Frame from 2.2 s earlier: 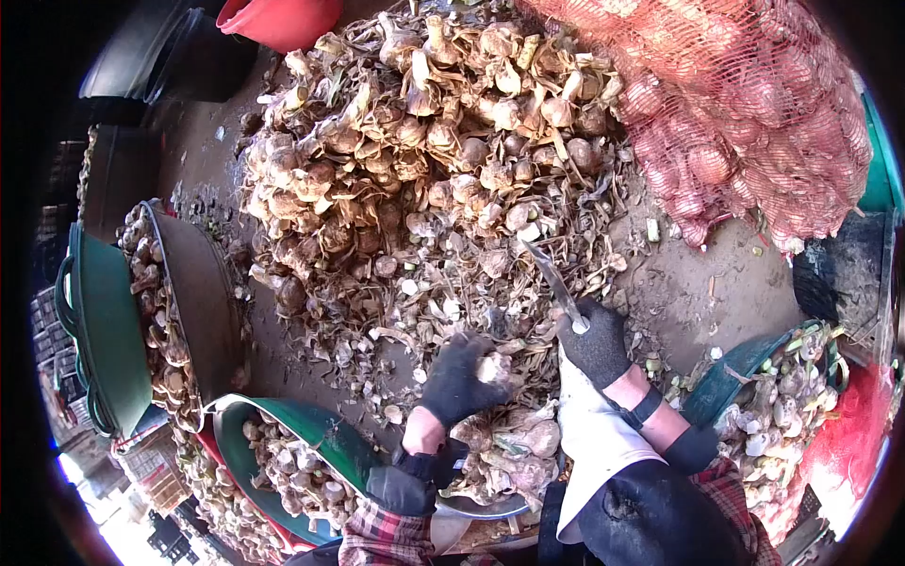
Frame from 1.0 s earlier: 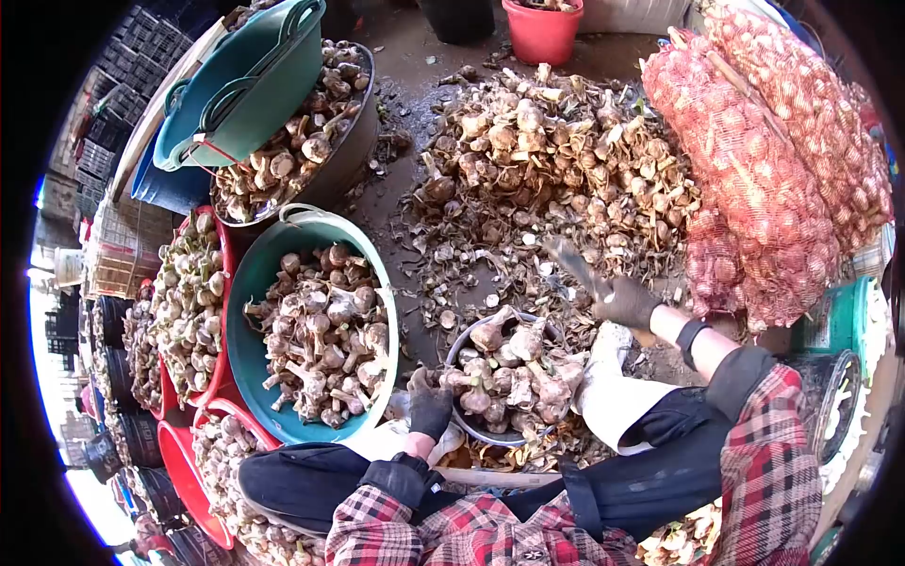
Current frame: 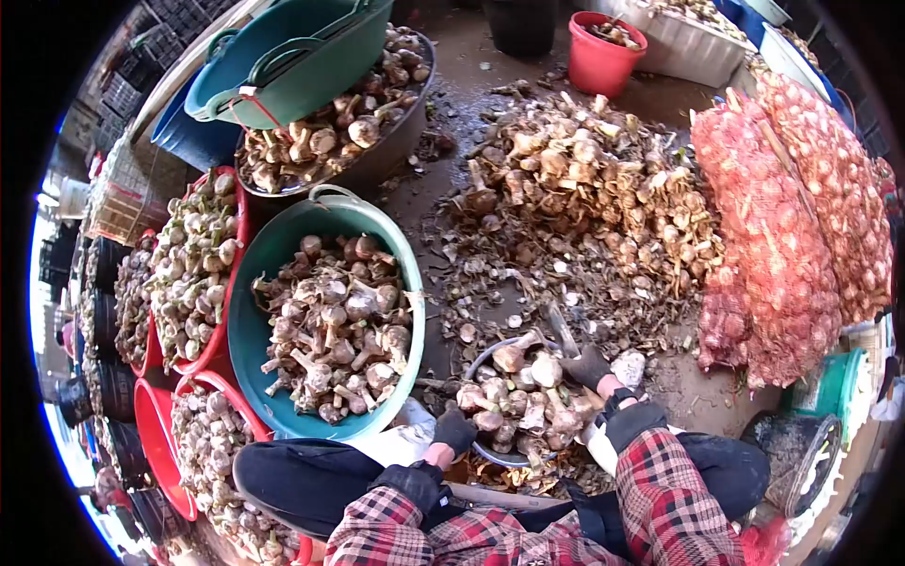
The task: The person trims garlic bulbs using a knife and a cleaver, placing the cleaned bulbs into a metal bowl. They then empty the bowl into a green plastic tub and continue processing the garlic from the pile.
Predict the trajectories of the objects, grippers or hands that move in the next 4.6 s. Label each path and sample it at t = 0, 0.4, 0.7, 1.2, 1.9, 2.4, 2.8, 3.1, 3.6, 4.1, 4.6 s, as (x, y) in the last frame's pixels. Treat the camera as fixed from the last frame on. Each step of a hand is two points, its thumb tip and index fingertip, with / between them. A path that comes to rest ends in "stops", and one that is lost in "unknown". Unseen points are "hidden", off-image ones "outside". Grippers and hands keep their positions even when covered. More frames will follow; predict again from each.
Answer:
steel cleaver with wooden handle: (563, 333) (580, 301) (457, 186) (493, 242) (782, 202) (701, 232) (640, 263) (609, 262) (588, 279) (620, 283) (627, 275)
round metal bowl: (523, 403) (524, 387) (364, 301) (249, 272) (467, 326) (527, 390) stops
garlic bulb: hidden hidden hidden hidden hidden (488, 192) (487, 185) (519, 219) (581, 270) (591, 326) (558, 290)
left hand: (473, 420)/(453, 409) (461, 403)/(449, 386) (274, 309)/(274, 309) (249, 302)/(253, 284) (406, 288)/(401, 275) (493, 275)/(486, 260) (493, 207)/(498, 191) (538, 231)/(521, 198) (606, 277)/(596, 245) (616, 289)/(614, 273) (593, 264)/(593, 256)
right hand: (558, 362)/(573, 360) (576, 338)/(590, 330) (445, 236)/(472, 236) (480, 293)/(489, 291) (736, 279)/(728, 266) (689, 264)/(688, 265) (635, 286)/(639, 289) (614, 279)/(619, 281) (611, 293)/(623, 276) (632, 301)/(635, 302) (623, 287)/(630, 286)

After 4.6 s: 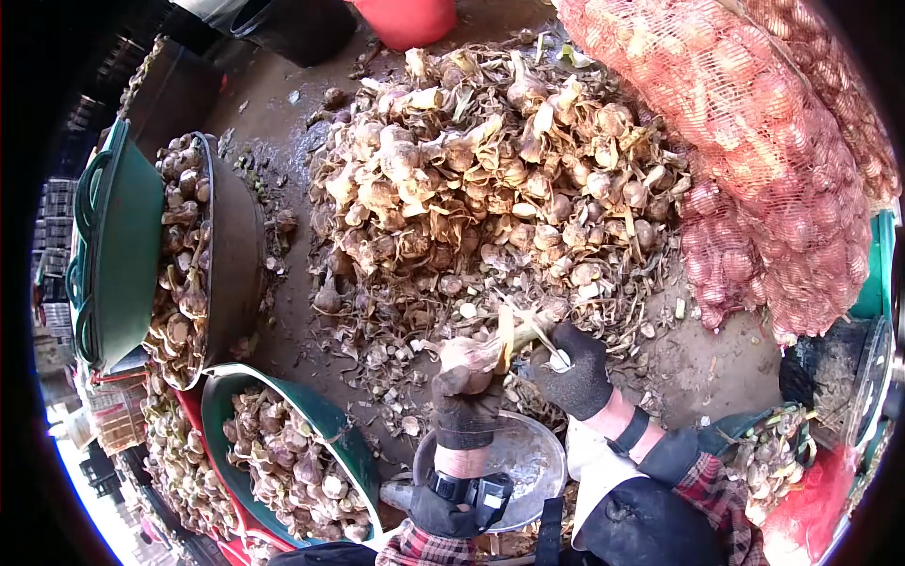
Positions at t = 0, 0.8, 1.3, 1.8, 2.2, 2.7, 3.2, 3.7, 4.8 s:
steel cleaver with wooden handle: (536, 333) (524, 363) (529, 346) (490, 369) (501, 386) (579, 322) (520, 368) (523, 361) (536, 319)
garlic bulb: (467, 362) (504, 444) (504, 444) (504, 444) (504, 444) (504, 444) hidden hidden hidden
garlic bulb: (327, 299) hidden hidden (486, 340) (493, 355) (450, 354) (517, 436) (506, 446) (506, 446)
garlic bulb: hidden hidden hidden hidden hidden hidden hidden (379, 247) (444, 296)
left hand: (460, 374)/(469, 338) (343, 306)/(350, 279) (337, 309)/(323, 289) (518, 369)/(494, 319) (503, 373)/(477, 334) (485, 368)/(466, 337) (477, 455)/(527, 404) (416, 270)/(394, 245) (470, 307)/(439, 263)
right hand: (535, 356)/(546, 348) (531, 388)/(530, 375) (544, 367)/(551, 363) (539, 378)/(551, 358) (551, 379)/(553, 361) (580, 336)/(586, 338) (536, 379)/(544, 371) (540, 372)/(547, 370) (548, 352)/(558, 348)

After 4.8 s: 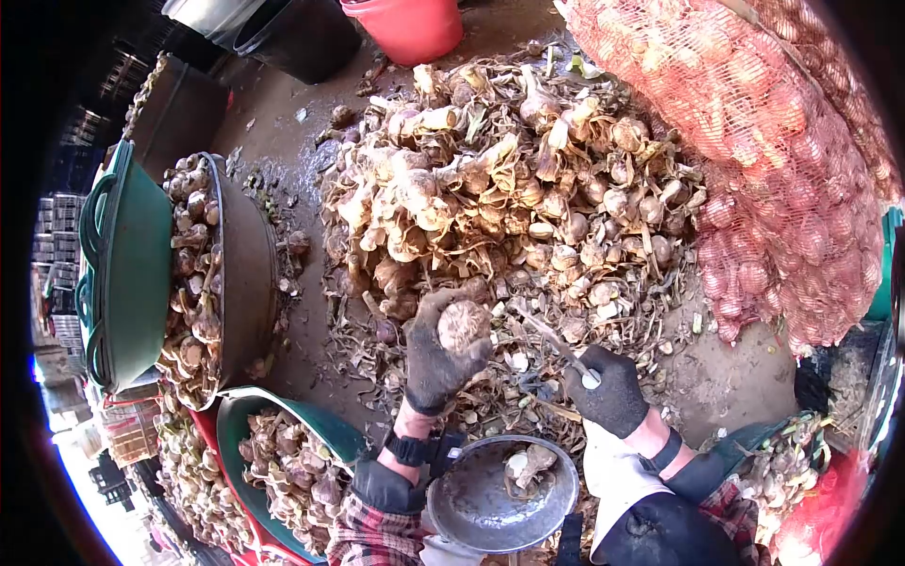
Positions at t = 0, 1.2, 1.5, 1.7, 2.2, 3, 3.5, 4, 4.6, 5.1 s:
steel cleaver with wooden handle: (557, 345) (554, 348) (563, 389) (547, 395) (546, 388) (534, 377) (521, 385) (526, 411) (586, 338) (547, 395)
garlic bulb: (464, 325) (479, 376) (540, 426) (530, 487) hidden hidden hidden hidden hidden hidden
garlic bulb: hidden hidden hidden (436, 366) (458, 369) hidden hidden hidden hidden hidden
garlic bulb: hidden (420, 334) (420, 334) (420, 334) (420, 334) (420, 334) (467, 357) (524, 381) (481, 378) (559, 468)
left hand: (491, 338)/(459, 293) (493, 382)/(484, 359) (508, 451)/(553, 412) (488, 425)/(473, 395) (473, 376)/(455, 345) (432, 347)/(405, 346) (495, 378)/(450, 333) (553, 410)/(526, 365) (523, 395)/(490, 357) (540, 494)/(570, 440)
right hand: (569, 378)/(579, 373) (570, 379)/(579, 378) (561, 401)/(573, 395) (558, 406)/(565, 402) (559, 399)/(566, 394) (564, 396)/(572, 392) (553, 399)/(561, 385) (571, 404)/(574, 384) (597, 364)/(604, 366) (558, 408)/(566, 399)

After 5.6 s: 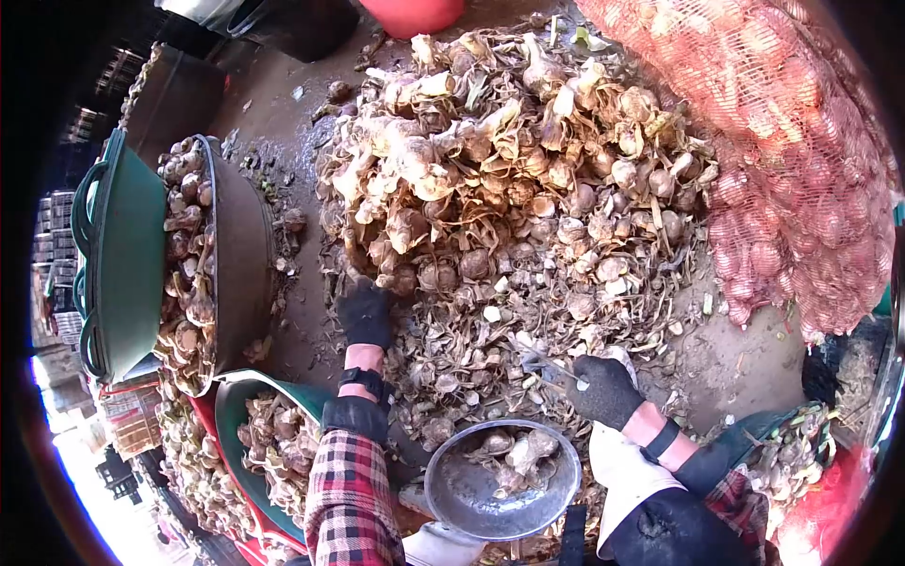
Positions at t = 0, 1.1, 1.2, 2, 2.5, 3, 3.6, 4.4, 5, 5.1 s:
steel cleaver with wooden handle: (553, 369) (572, 327) (572, 320) (545, 370) (502, 369) (550, 331) (560, 362) (551, 370) (519, 404) (524, 404)
garlic bulb: (371, 290) (530, 392) (498, 361) (531, 454) hidden hidden hidden hidden hidden hidden
garlic bulb: hidden (413, 282) (413, 282) (413, 282) (489, 334) (544, 393) (515, 383) (508, 439) hidden hidden
garlic bulb: hidden hidden hidden hidden (445, 279) (445, 279) (445, 279) (443, 276) (528, 359) (532, 358)
left hand: (384, 307)/(385, 291) (561, 400)/(545, 365) (535, 378)/(507, 340) (405, 280)/(413, 297) (513, 347)/(477, 301) (568, 416)/(554, 362) (501, 399)/(514, 357) (452, 293)/(429, 257) (560, 389)/(529, 319) (564, 384)/(534, 320)
right hand: (569, 382)/(576, 380) (596, 352)/(606, 344) (595, 347)/(606, 346) (563, 382)/(573, 381) (556, 384)/(566, 361) (590, 358)/(598, 346) (568, 381)/(581, 368) (570, 382)/(577, 377) (573, 414)/(577, 372) (575, 414)/(581, 371)

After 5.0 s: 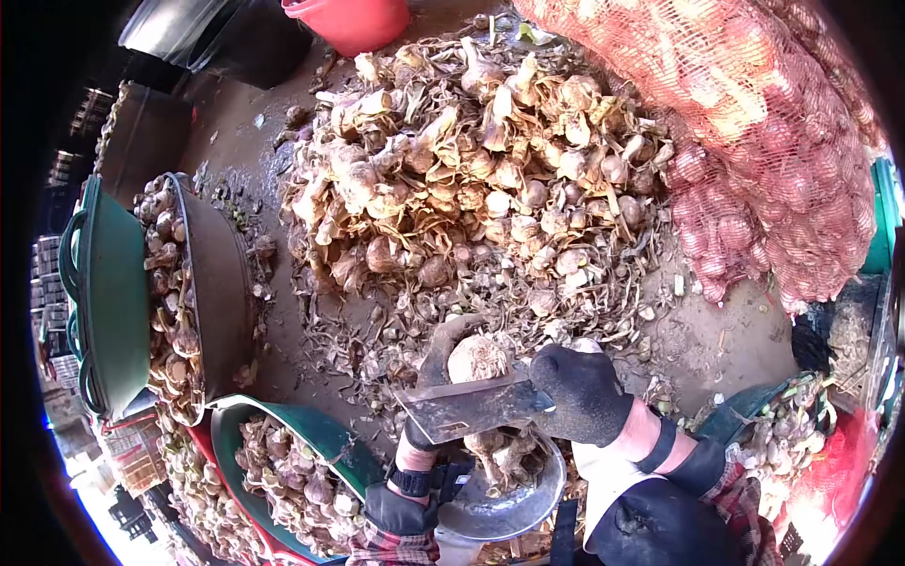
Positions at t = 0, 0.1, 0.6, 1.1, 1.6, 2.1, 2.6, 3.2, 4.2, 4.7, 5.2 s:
steel cleaver with wooden handle: (474, 406) (477, 406) (513, 388) (524, 331) (521, 362) (522, 345) (488, 367) (507, 396) (514, 372) (505, 360) (481, 404)
garlic bulb: (479, 361) (483, 360) (500, 380) (440, 358) (515, 448) (515, 448) (515, 448) (515, 448) hidden hidden hidden
garlic bulb: hidden hidden hidden (413, 271) (413, 271) (365, 306) (440, 348) (496, 367) (511, 493) (511, 449) hidden
garlic bulb: hidden hidden hidden hidden hidden hidden hidden hidden hidden (406, 347) (487, 358)
left hand: (512, 388)/(474, 322) (516, 383)/(479, 323) (523, 420)/(512, 373) (448, 365)/(448, 334) (429, 351)/(408, 336) (378, 308)/(355, 299) (462, 355)/(417, 314) (516, 403)/(503, 376) (457, 456)/(479, 419) (420, 354)/(398, 331) (511, 392)/(481, 351)
right hand: (531, 412)/(527, 370) (533, 412)/(531, 369) (554, 362)/(556, 348) (539, 357)/(549, 356) (540, 375)/(547, 372) (541, 367)/(549, 366) (526, 382)/(535, 368) (555, 374)/(552, 360) (534, 389)/(540, 380) (530, 379)/(539, 372) (535, 395)/(539, 371)

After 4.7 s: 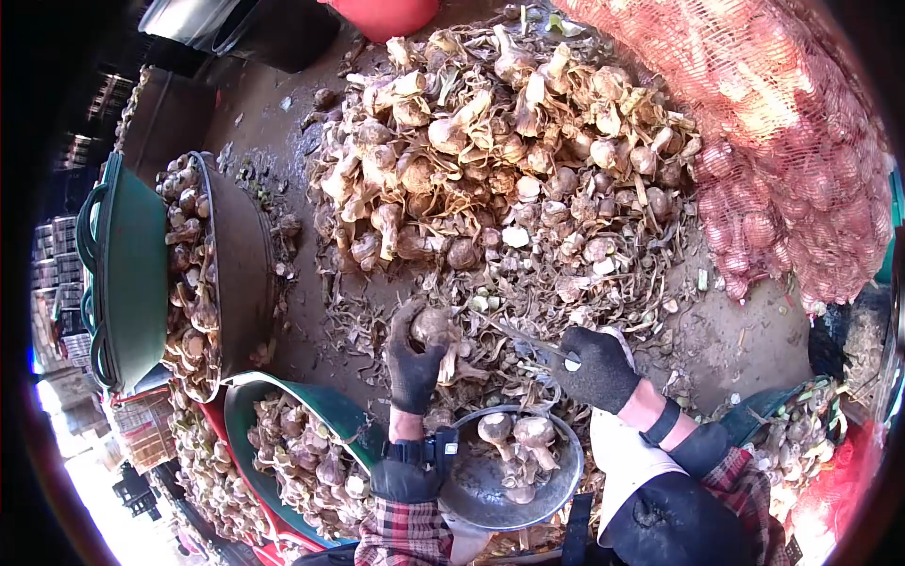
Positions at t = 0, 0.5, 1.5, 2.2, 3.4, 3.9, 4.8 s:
steel cleaver with wooden handle: (532, 342) (507, 384) (550, 326) (553, 320) (548, 333) (549, 309) (544, 345)
garlic bulb: (431, 327) (514, 340) (493, 351) (533, 429) hidden hidden hidden
garlic bulb: (462, 253) (462, 253) (462, 253) (459, 253) (529, 367) (469, 334) (531, 426)
left hand: (447, 333)/(424, 309) (538, 372)/(509, 330) (487, 353)/(503, 330) (456, 266)/(465, 243) (563, 389)/(547, 350) (484, 332)/(482, 316) (409, 228)/(381, 219)
right hand: (556, 362)/(565, 356) (561, 378)/(567, 352) (557, 347)/(571, 341) (571, 344)/(581, 345) (587, 336)/(595, 324) (561, 336)/(572, 334) (561, 352)/(571, 353)

